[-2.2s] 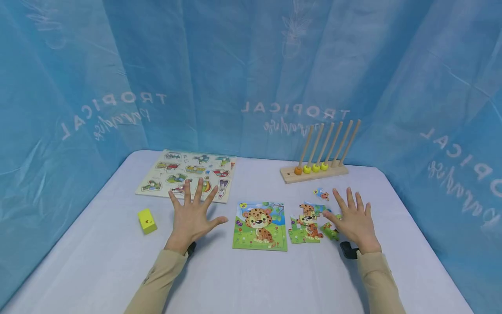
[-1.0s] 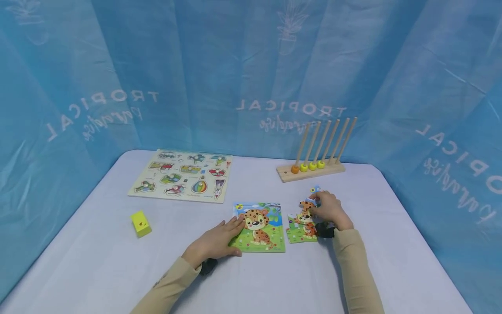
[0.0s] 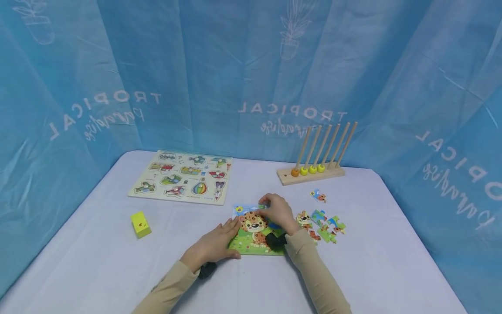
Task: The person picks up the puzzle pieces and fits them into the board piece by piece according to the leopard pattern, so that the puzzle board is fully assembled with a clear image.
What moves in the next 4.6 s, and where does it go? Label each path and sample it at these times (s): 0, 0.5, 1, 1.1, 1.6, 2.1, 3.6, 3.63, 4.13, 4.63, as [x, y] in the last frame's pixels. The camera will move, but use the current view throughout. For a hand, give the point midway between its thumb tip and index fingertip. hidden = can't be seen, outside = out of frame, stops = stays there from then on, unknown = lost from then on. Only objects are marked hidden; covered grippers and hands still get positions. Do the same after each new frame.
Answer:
bee and sky puzzle piece: [318, 195] [318, 195] [317, 199] [317, 200] [270, 209] [246, 213] stops
leafy sky puzzle piece: [318, 216] [318, 216] [318, 216] [318, 216] [318, 216] [318, 216] [318, 214] [317, 214] [309, 206] [272, 212]
right hand: [252, 207] [300, 189] [310, 197] [309, 198] [268, 202] [247, 211] [309, 212] [309, 212] [299, 200] [266, 207]

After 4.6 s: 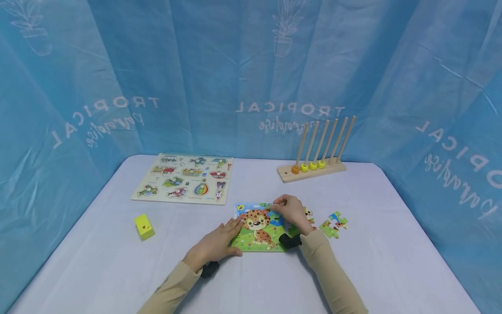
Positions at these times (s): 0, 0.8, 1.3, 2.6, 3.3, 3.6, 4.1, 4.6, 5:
leopard face puzzle piece: [308, 215] [308, 215] [305, 211] [258, 223] stops
leopard cheek and flower puzzle piece: [295, 220] [295, 220] [295, 220] [295, 220] [295, 220] [295, 220] [295, 214] [255, 222] [247, 221]
right hand: [267, 205] [290, 196] [297, 210] [256, 218] [262, 212] [286, 212] [289, 212] [256, 220] [244, 219]

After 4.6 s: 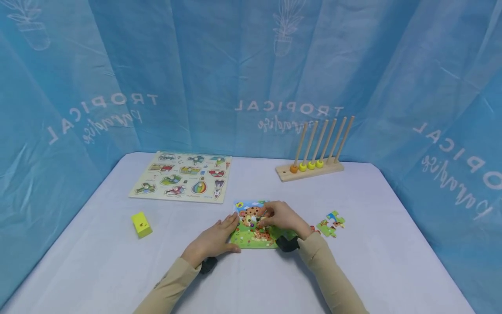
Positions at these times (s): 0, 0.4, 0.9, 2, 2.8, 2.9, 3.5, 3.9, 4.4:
blue and green edge puzzle piece: [336, 219] [336, 219] [336, 219] [329, 209] [332, 212] [333, 209] [313, 201] [292, 206] [287, 211]
right hand: [254, 219] [242, 218] [259, 205] [321, 207] [324, 211] [325, 211] [312, 195] [291, 203] [283, 205]

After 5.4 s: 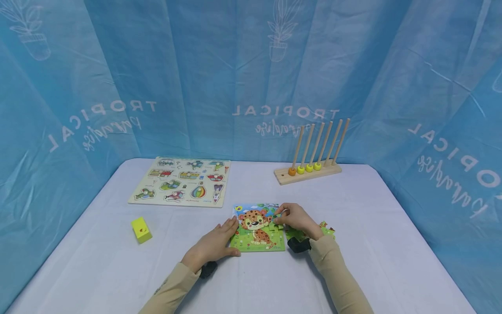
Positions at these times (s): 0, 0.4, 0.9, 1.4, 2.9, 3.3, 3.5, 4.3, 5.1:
green grass corner puzzle piece: [293, 234] [293, 234] [293, 234] [293, 234] [244, 239] stops
grass and tail corner puzzle piece: [327, 230] [327, 230] [327, 230] [327, 230] [327, 230] [327, 230] [327, 230] [327, 234] [314, 220]
right hand: [268, 218] [266, 221] [269, 215] [291, 223] [241, 237] [240, 236] [252, 228] [322, 230] [308, 214]

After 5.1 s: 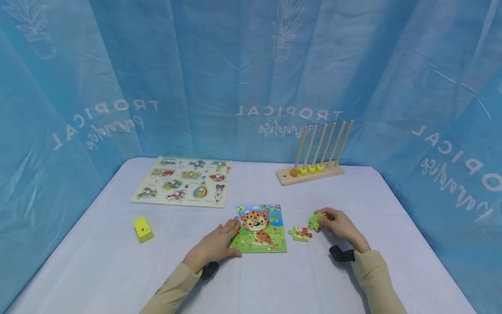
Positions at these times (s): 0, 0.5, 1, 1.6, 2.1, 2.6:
grass and tail corner puzzle piece: [316, 222] [310, 220] [278, 237] [276, 242] stops
leopard paws puzzle piece: [300, 234] [300, 234] hidden hidden [297, 231] [298, 224]
right hand: [310, 216] [307, 214] [276, 230] [270, 234] [291, 225] [292, 224]

